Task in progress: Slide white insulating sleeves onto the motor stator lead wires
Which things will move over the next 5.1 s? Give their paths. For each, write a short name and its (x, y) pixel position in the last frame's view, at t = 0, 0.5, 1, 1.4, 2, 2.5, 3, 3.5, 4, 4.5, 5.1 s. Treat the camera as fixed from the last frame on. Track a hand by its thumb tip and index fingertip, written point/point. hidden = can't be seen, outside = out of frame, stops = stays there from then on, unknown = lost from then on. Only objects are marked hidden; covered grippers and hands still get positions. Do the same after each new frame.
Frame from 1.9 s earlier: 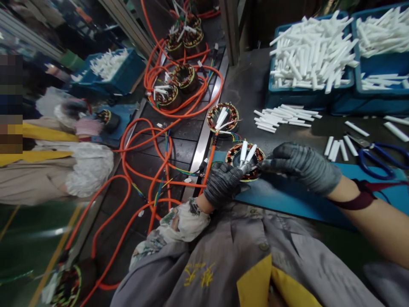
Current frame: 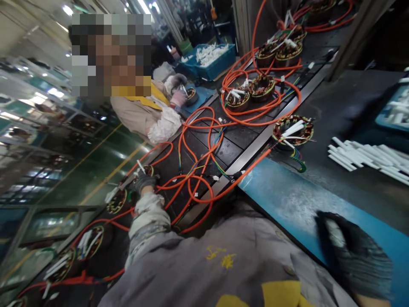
copper-wound motor stator: (144, 173) (134, 198) stops
copper-wound motor stator: (238, 101) (238, 101) (234, 100) (230, 114) (244, 131) (292, 187) (281, 188) (280, 187) (281, 187) (283, 190) (285, 187)
orange power cord: hidden hidden hidden hidden hidden (241, 127) (240, 128) (213, 137) (189, 179) (151, 161) (195, 155)
left hand: (160, 175)/(141, 172) (208, 139)/(203, 125) (240, 111)/(235, 103) (238, 126)/(233, 115) (234, 124)/(228, 124) (285, 209)/(295, 187) (213, 181)/(210, 175) (225, 145)/(215, 131) (187, 177)/(187, 178) (132, 177)/(131, 151) (251, 170)/(260, 160)
right hand: (326, 224)/(321, 214) (322, 224)/(318, 213) (322, 224)/(317, 214) (317, 222)/(314, 212) (320, 221)/(316, 212) (306, 215)/(311, 191) (273, 209)/(276, 181) (272, 208)/(279, 182) (273, 208)/(278, 183) (273, 206)/(278, 181) (297, 198)/(290, 183)

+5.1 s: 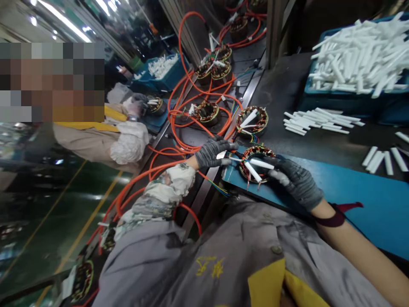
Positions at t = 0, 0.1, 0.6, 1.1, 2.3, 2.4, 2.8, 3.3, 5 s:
copper-wound motor stator: (258, 165) (257, 164) (263, 162) (260, 164) (262, 162) (263, 162) (262, 165) (265, 166) (256, 156)
orange power cord: (173, 165) (171, 167) (181, 168) hidden (177, 174) (179, 174) (174, 174) (182, 177) (194, 182)
left hand: (230, 161)/(235, 149) (226, 154)/(228, 145) (265, 163)/(270, 155) unknown
right hand: (271, 171)/(263, 160) (271, 167)/(263, 159) (279, 171)/(268, 160) (267, 165)/(259, 164) (258, 179)/(255, 167) (259, 180)/(256, 168) (269, 169)/(261, 166) (269, 169)/(270, 164) (346, 155)/(358, 160)

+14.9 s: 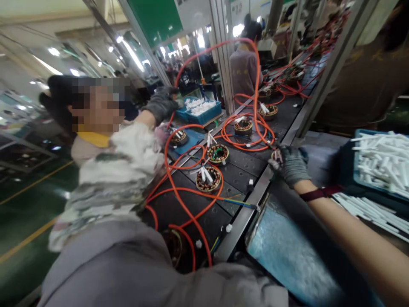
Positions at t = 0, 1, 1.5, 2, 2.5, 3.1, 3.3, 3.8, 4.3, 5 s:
copper-wound motor stator: (280, 159) (291, 160) stops
copper-wound motor stator: (171, 246) (165, 247) (289, 229) (296, 229) (300, 237) (307, 247) (310, 247) (307, 247) (307, 247) (316, 256)
orange power cord: hidden (190, 273) (230, 265) (235, 274) (241, 269) (249, 262) (253, 259) stops
right hand: (271, 158)/(277, 145) (320, 268)/(304, 246) (362, 271)/(343, 252) (293, 251)/(279, 231) (342, 259)/(331, 229) (346, 257)/(319, 242) (331, 250)/(323, 252) (342, 256)/(326, 233) (334, 262)/(314, 247) (332, 258)/(318, 250)

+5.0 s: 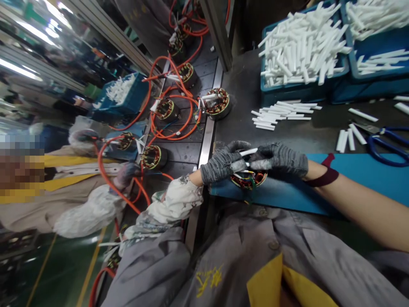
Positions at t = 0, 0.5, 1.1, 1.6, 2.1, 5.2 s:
copper-wound motor stator: (249, 171) (248, 172) (255, 174) (247, 166) (248, 166) (233, 165)
orange power cord: (192, 203) (192, 203) (192, 203) (192, 203) (192, 203) (177, 159)
white insulating sleeve: hidden hidden hidden (350, 132) (277, 156) hidden
left hand: (244, 164)/(253, 154) (253, 156)/(255, 138) (252, 186)/(261, 164) (254, 183)/(246, 159) (252, 182)/(249, 169) (232, 183)/(232, 179)
right hand: (249, 168)/(249, 167) (258, 169)/(262, 163) (274, 174)/(279, 191) (330, 142)/(356, 145) (273, 158)/(270, 154) (288, 182)/(279, 183)

